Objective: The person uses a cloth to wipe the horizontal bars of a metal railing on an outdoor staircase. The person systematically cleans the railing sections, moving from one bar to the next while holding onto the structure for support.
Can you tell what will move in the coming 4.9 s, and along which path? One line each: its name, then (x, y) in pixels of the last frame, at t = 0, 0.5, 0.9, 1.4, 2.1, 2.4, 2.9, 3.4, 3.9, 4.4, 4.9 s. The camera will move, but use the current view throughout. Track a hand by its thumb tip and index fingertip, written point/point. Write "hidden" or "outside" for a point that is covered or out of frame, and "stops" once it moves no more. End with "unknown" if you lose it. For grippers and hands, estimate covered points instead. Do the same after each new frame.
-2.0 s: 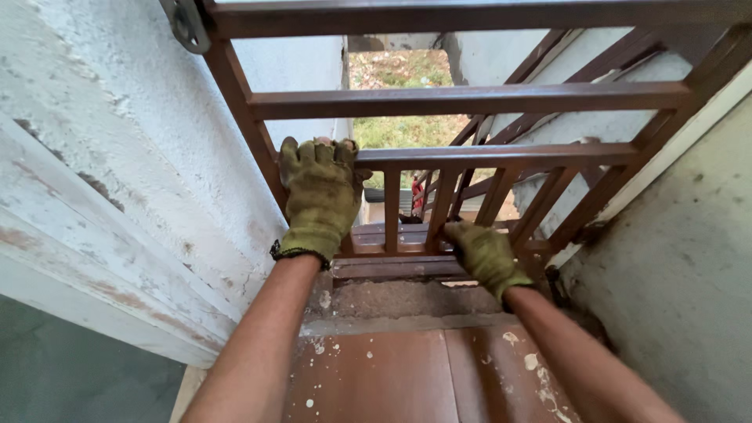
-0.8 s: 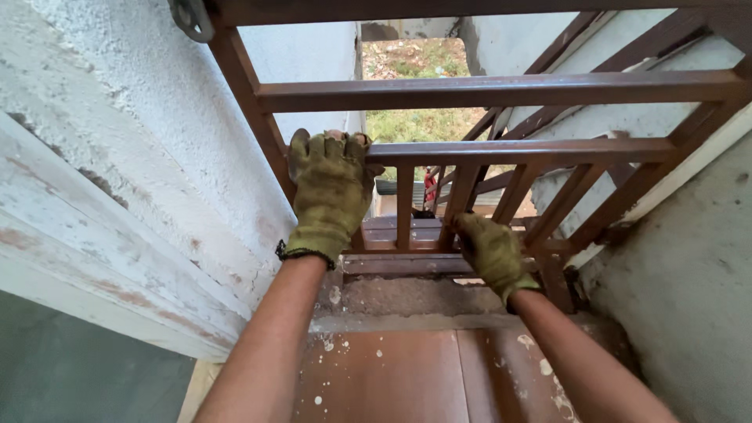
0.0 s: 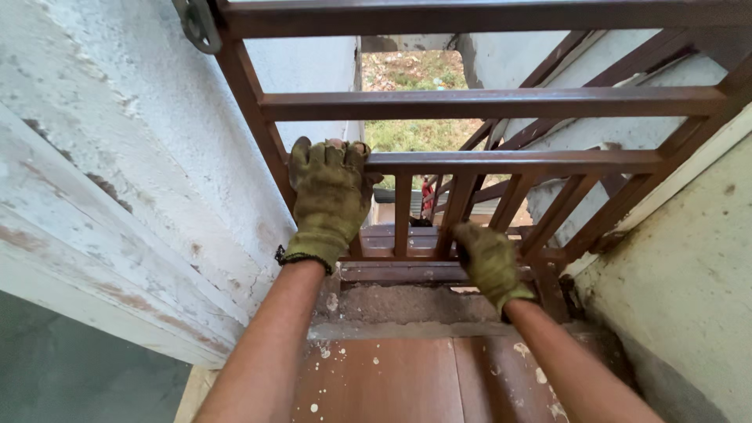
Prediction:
small folded brown cloth: (458, 234) (443, 230) (462, 259) (419, 234) (418, 225) (410, 264) (396, 267) (363, 253) (366, 264) (364, 266) (361, 253)
left hand: (365, 176)/(355, 151) (370, 172)/(355, 146) (369, 169)/(359, 152) (374, 175)/(359, 148) (377, 180)/(359, 157) (362, 187)/(353, 158) (366, 188)/(356, 161) (375, 177)/(361, 165) (370, 171)/(372, 162) stops
right hand: (460, 241)/(452, 237) (454, 244)/(435, 226) (466, 260)/(453, 245) (426, 251)/(412, 230) (424, 235)/(410, 216) (416, 272)/(397, 259) (404, 280)/(385, 257) (376, 270)/(352, 247) (382, 272)/(357, 259) (375, 274)/(356, 260) (369, 258)/(353, 251)

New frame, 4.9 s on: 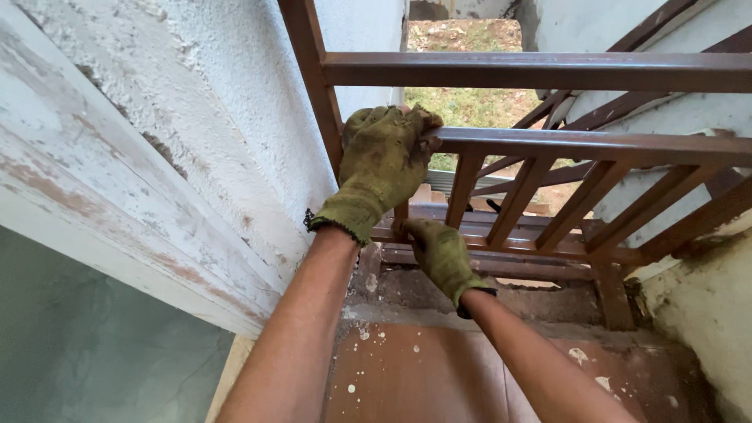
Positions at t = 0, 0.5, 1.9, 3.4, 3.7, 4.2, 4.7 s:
right hand: (414, 235)/(397, 226) (411, 251)/(397, 236) (413, 240)/(392, 235) (415, 256)/(396, 238) (417, 253)/(399, 238) (415, 245)/(392, 227) (420, 247)/(399, 237)

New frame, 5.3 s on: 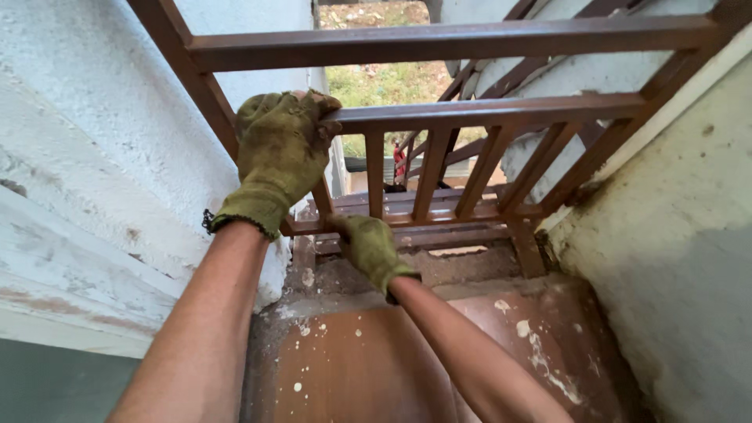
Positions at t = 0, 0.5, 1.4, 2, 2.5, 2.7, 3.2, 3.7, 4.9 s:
small folded brown cloth: (333, 223) (369, 131) (297, 223) (307, 222) (249, 198) (263, 200) (247, 196) (270, 220) (298, 221)
left hand: (332, 119)/(335, 109) (358, 134)/(347, 125) (290, 220)/(300, 217) (293, 218)/(289, 224) (263, 196)/(262, 194) (265, 198)/(262, 193) (258, 199)/(253, 195) (281, 225)/(269, 218) (307, 231)/(303, 221)
right hand: (347, 235)/(325, 225) (389, 150)/(387, 99) (410, 138)/(449, 135) (400, 141)/(449, 135) (409, 144)/(459, 137) (408, 147)/(451, 131) (411, 152)/(460, 146) (403, 152)/(455, 141) (406, 146)/(454, 136)

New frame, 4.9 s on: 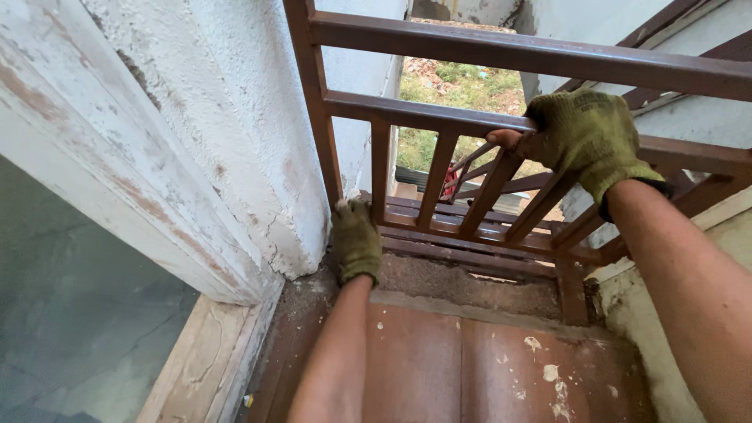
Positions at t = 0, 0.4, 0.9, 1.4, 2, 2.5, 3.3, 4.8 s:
small folded brown cloth: (356, 203) (360, 207) (355, 210) (363, 215) (356, 206) (340, 178) (337, 199) hidden
left hand: (362, 214)/(361, 204) (362, 224)/(359, 212) (360, 231)/(353, 213) (362, 222)/(355, 225) (354, 224)/(354, 209) (341, 199)/(335, 196) (355, 210)/(353, 208) (331, 103)/(328, 92)
right hand: (489, 142)/(539, 143) (489, 144)/(544, 146) (495, 142)/(551, 147) (496, 142)/(548, 142) (498, 139)/(557, 151) (489, 141)/(552, 146) (488, 142)/(538, 140) (491, 141)/(545, 137)

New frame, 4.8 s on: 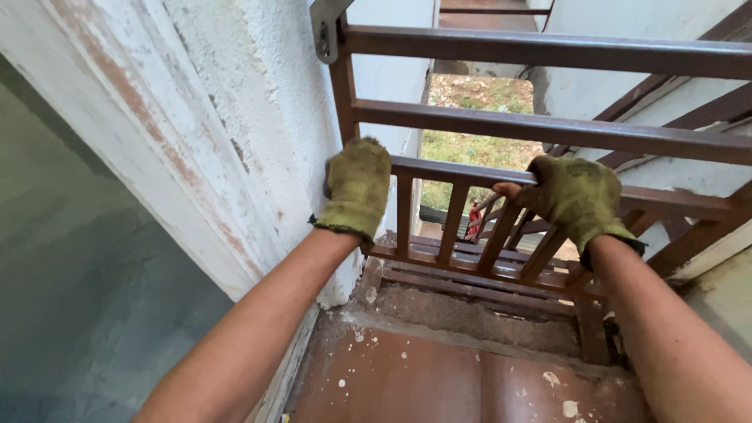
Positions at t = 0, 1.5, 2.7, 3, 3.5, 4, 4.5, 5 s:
small folded brown cloth: hidden (365, 72) (348, 84) (340, 79) (353, 94) (469, 84) (478, 102) (467, 100)
left hand: (365, 165)/(362, 156) (349, 106)/(353, 78) (343, 122)/(350, 87) (342, 116)/(331, 96) (349, 115)/(353, 97) (459, 110)/(477, 81) (461, 114)/(476, 102) (466, 114)/(470, 99)
right hand: (493, 194)/(540, 189) (498, 190)/(545, 197) (488, 192)/(535, 200) (487, 195)/(533, 201) (486, 195)/(533, 198) (499, 188)/(541, 157) (519, 106)/(515, 56) (499, 118)/(483, 85)

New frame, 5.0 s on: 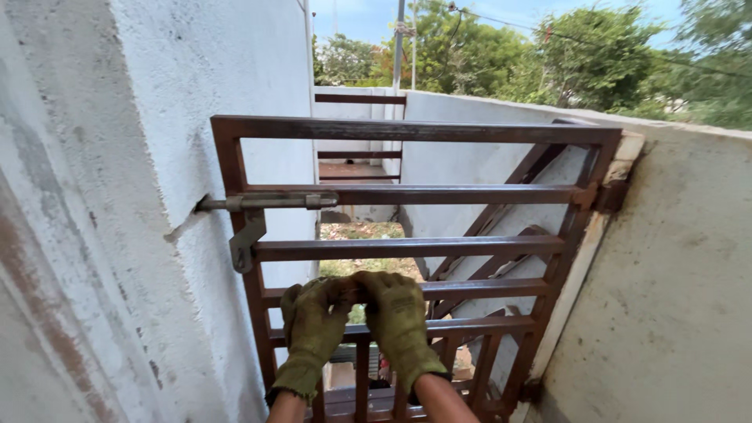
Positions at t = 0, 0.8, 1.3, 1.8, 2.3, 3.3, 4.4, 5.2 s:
small folded brown cloth: (349, 288) (415, 284) (422, 289) (427, 296) (470, 297) (471, 299) (362, 305) (419, 327)
left hand: (351, 297)/(352, 286) (357, 307)/(341, 291) (354, 310)/(341, 289) (365, 308)/(347, 295) (363, 301)/(351, 300) (329, 317)/(312, 300) (341, 311)/(319, 301) (342, 312)/(325, 297)
right hand: (374, 298)/(358, 278) (424, 296)/(430, 276) (442, 304)/(426, 281) (421, 294)/(426, 296) (463, 289)/(471, 279) (471, 309)/(471, 289) (377, 313)/(360, 295) (414, 326)/(413, 323)

